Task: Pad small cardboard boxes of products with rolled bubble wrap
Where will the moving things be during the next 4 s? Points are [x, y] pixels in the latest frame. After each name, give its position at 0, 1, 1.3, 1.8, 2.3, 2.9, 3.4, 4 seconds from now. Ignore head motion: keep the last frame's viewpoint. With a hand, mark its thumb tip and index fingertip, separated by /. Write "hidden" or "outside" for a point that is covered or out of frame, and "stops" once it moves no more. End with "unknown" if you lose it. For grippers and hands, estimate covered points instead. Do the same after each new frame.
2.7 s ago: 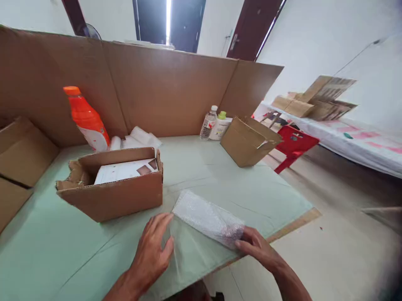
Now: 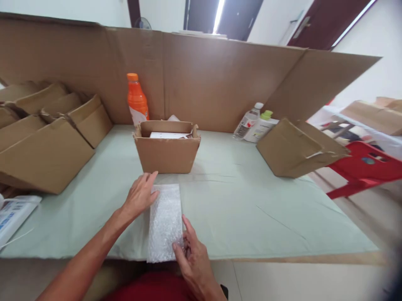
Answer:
bubble wrap strip: [165, 222] [160, 208] [158, 209] [157, 213] [157, 209] [158, 202] [159, 218] [184, 124]
left hand: [153, 190]/[157, 174] [150, 219]/[150, 203] [144, 230]/[153, 214] [148, 206]/[150, 195] [152, 214]/[155, 201] [152, 211]/[151, 192] [150, 220]/[157, 203] [139, 143]/[134, 120]
right hand: [180, 243]/[182, 216] [171, 228]/[157, 219] [164, 222]/[156, 219] [165, 217]/[157, 209] [158, 211]/[154, 207] [154, 218]/[158, 194] [167, 211]/[163, 197] [189, 118]/[189, 114]

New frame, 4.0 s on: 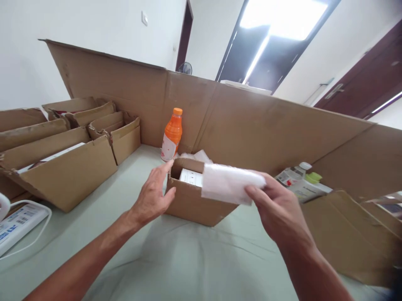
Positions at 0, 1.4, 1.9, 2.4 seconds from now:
bubble wrap strip: [231, 184] [174, 170] [174, 175] [174, 179]
left hand: [171, 188]/[176, 163] [170, 197]/[161, 177] [170, 199]/[162, 180] [171, 201]/[164, 182]
right hand: [246, 185]/[239, 174] [171, 173]/[174, 173] [174, 175]/[175, 177] [247, 205]/[245, 199]

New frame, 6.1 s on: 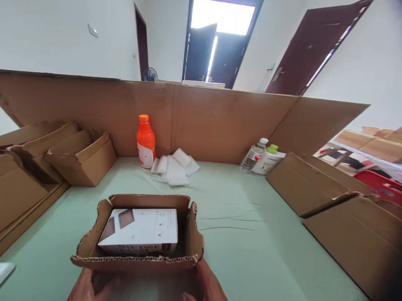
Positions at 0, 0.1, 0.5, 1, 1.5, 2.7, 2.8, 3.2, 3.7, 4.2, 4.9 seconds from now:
cardboard box with white product: [141, 238] [145, 222] [166, 204] [170, 207] [169, 202] [165, 203] stops
bubble wrap strip: [182, 156] [182, 156] [182, 156] [182, 156] [183, 157] [180, 282] [181, 278] outside outside [189, 297] outside
right hand: [184, 289]/[186, 244] [185, 273]/[186, 233] [208, 212]/[199, 205] [193, 157]/[190, 156] [180, 166]/[180, 162] [219, 251]/[215, 246] [225, 279]/[216, 273] [192, 274]/[181, 256] [194, 265]/[185, 262] outside/[211, 294] outside

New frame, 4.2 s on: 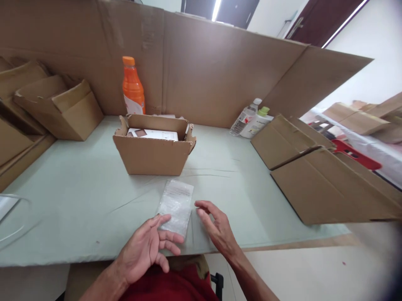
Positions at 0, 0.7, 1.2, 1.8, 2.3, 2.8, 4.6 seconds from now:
cardboard box with white product: [155, 148] [155, 148] [155, 148] [155, 148] [155, 148] [162, 148] [167, 168]
bubble wrap strip: [175, 209] [169, 213] [170, 209] [163, 223] [178, 196] [189, 133] [195, 178]
left hand: [160, 213]/[171, 216] [156, 231]/[166, 216] [158, 229]/[163, 208] [154, 230]/[157, 200] [148, 195]/[146, 178] [138, 164]/[127, 152] [138, 185]/[134, 182]
right hand: [199, 211]/[192, 209] [183, 227]/[175, 222] [176, 225]/[169, 221] [174, 227]/[173, 223] [185, 196]/[186, 197] [196, 124]/[196, 128] [196, 196]/[195, 176]

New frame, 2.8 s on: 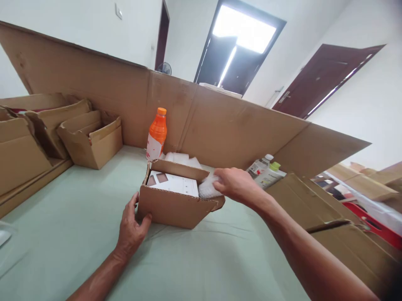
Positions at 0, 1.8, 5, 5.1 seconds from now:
cardboard box with white product: [178, 198] [179, 226] hidden hidden
bubble wrap strip: [209, 187] [210, 242] hidden hidden
left hand: [149, 212]/[139, 194] [144, 241]/[138, 233] [115, 169]/[118, 154] [108, 156]/[108, 139]
right hand: [218, 182]/[217, 184] [212, 271]/[213, 241] unknown

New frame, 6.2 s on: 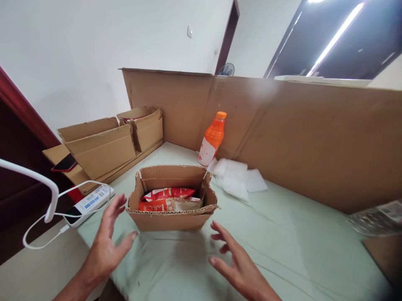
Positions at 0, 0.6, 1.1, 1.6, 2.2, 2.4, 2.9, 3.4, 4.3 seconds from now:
cardboard box with red snack packets: [172, 201] [203, 214] [202, 216] [208, 215] [203, 206] [209, 200] [215, 189] stops
bubble wrap strip: [235, 186] [235, 186] [235, 186] [234, 172] [303, 268] [303, 268] [303, 268] [269, 296] outside
left hand: [134, 227]/[119, 197] [177, 224]/[171, 210] [183, 221]/[176, 206] [184, 221]/[176, 204] [180, 227]/[169, 203] [188, 214]/[179, 201] [184, 226]/[173, 205] [192, 286]/[203, 254] outside
right hand: [213, 254]/[211, 222] [235, 277]/[237, 244] [259, 199]/[251, 196] [245, 177]/[248, 168] [254, 270]/[255, 238] [242, 243]/[241, 218] [301, 259]/[300, 252] outside [272, 300]/[275, 275]

